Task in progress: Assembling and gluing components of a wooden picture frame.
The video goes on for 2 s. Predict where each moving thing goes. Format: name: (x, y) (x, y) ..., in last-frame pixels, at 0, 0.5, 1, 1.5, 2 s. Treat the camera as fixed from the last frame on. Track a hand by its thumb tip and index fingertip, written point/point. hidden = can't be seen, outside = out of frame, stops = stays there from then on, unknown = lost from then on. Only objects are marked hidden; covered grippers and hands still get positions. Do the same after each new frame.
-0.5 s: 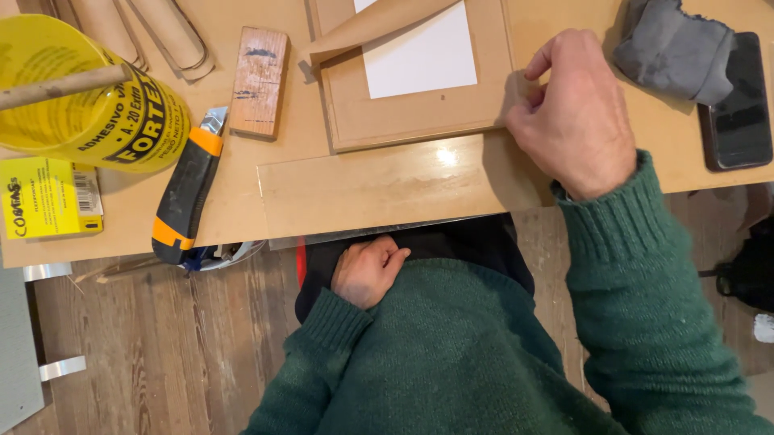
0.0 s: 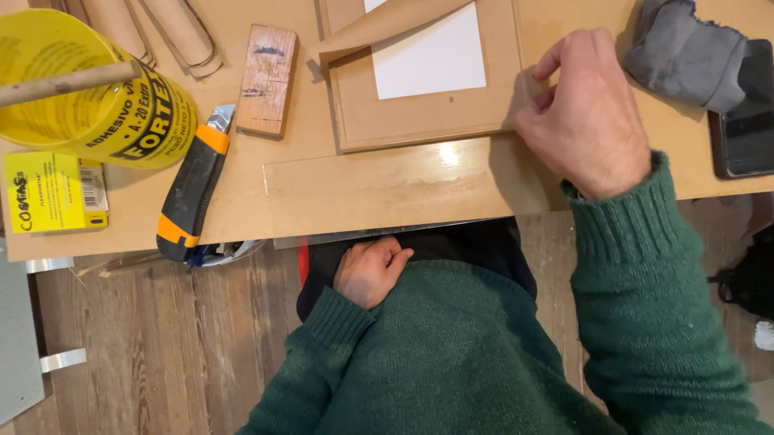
right hand: (535, 97)/(551, 68) (537, 102)/(564, 75) (527, 86)/(563, 82) (539, 129)/(583, 104) (421, 138)/(456, 104)

